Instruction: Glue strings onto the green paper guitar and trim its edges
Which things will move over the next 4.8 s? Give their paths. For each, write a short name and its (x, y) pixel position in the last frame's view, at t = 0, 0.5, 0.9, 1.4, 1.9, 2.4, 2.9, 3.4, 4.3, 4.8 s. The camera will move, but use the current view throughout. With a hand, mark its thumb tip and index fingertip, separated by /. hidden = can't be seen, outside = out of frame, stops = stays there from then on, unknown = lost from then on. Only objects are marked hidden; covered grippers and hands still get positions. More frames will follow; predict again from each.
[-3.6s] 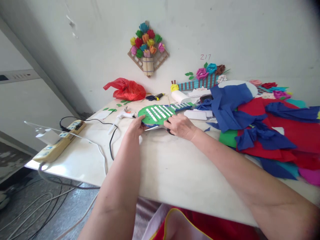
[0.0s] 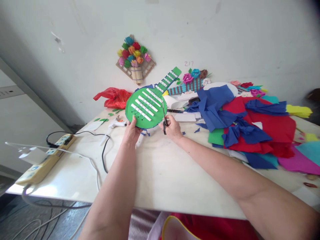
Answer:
black-handled scissors: hidden (168, 121) (167, 125) (165, 130) (163, 131) stops
left hand: (135, 116)/(135, 113) (132, 116)/(133, 113) (132, 116)/(132, 113) (136, 115)/(137, 112) (139, 116)/(142, 113) (138, 116)/(141, 113) (138, 116)/(140, 113) (138, 117)/(141, 115) (138, 115)/(141, 114) (140, 115)/(145, 114)

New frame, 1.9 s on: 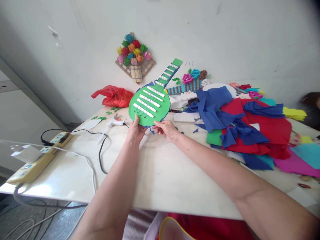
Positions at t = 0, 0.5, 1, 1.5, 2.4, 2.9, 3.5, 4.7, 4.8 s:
black-handled scissors: (162, 131) (162, 131) (162, 131) (162, 131) (161, 132) (161, 131) (173, 128) (163, 130) (163, 130)
left hand: (137, 115)/(141, 112) (137, 115)/(140, 112) (136, 115)/(139, 112) (137, 116)/(140, 114) (137, 114)/(139, 113) (139, 114)/(144, 113) (150, 119)/(151, 122) (147, 118)/(145, 119) (147, 118)/(146, 119)

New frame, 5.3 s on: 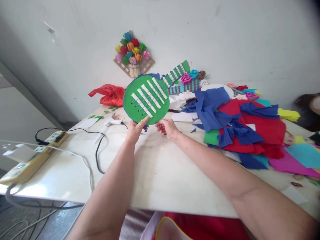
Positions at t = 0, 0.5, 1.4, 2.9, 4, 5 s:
green paper guitar: (148, 99) (146, 99) (149, 97) (143, 95) (151, 97) (145, 99)

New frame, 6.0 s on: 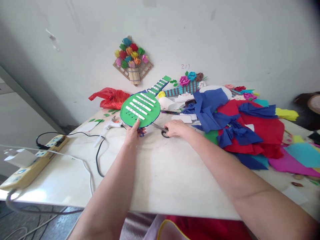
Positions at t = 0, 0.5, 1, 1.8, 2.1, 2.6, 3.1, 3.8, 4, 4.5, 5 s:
green paper guitar: (142, 108) (140, 109) (140, 110) (144, 113) (146, 115) (147, 117) stops
black-handled scissors: (162, 130) (161, 129) (172, 125) (165, 124) (162, 125) (158, 128) (155, 129) (153, 130) stops
left hand: (140, 119)/(141, 122) (138, 119)/(139, 122) (138, 119)/(139, 122) (140, 121)/(138, 123) (139, 121)/(138, 125) (136, 122)/(136, 125) (135, 122)/(134, 126) stops
right hand: (169, 133)/(166, 130) (165, 132)/(165, 129) (176, 128)/(173, 126) (170, 126)/(164, 120) (168, 126)/(162, 121) (165, 129)/(159, 124) (163, 131)/(157, 126) (161, 133)/(156, 126) stops

